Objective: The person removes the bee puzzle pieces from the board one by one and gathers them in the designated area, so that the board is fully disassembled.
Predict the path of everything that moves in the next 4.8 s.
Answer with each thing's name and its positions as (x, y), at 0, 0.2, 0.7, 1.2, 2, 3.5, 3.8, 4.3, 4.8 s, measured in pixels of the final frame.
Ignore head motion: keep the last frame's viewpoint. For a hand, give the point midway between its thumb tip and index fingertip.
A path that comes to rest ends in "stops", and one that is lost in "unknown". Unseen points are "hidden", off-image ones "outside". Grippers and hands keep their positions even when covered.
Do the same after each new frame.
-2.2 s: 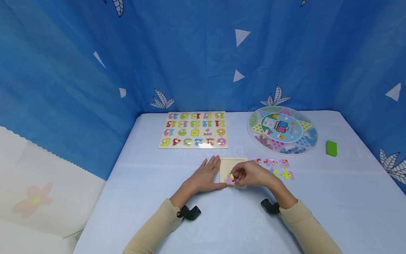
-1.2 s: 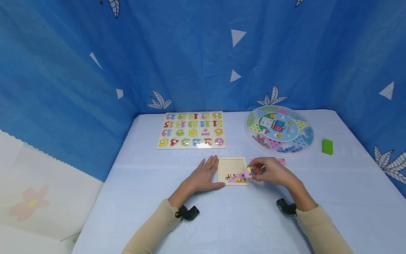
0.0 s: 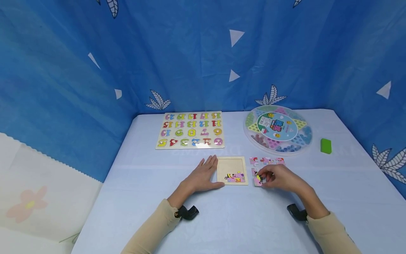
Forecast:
right hand: (262, 183) (261, 186) (261, 187) (261, 187) (244, 183) (232, 180) stops

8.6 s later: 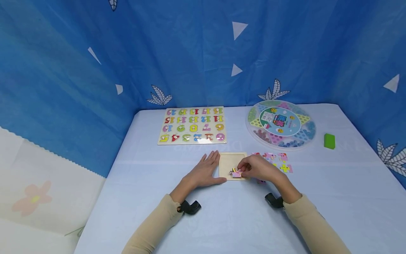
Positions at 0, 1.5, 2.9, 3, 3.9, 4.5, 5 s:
pink edge puzzle piece with bee stripes: (236, 173) (270, 176) (276, 180) stops
right hand: (240, 175) (274, 178) (281, 184) (281, 183) (252, 173) (242, 175) (243, 176)

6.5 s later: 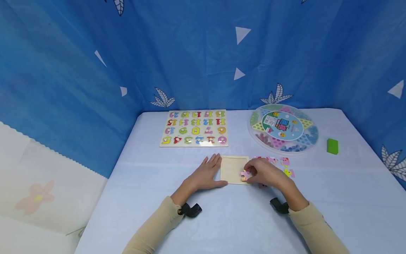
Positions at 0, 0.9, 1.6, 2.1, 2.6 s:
pink corner puzzle piece with orange patch: (246, 175) (263, 175) (276, 179) (283, 181) (292, 185)
right hand: (246, 178) (263, 179) (276, 182) (285, 185) (294, 188)

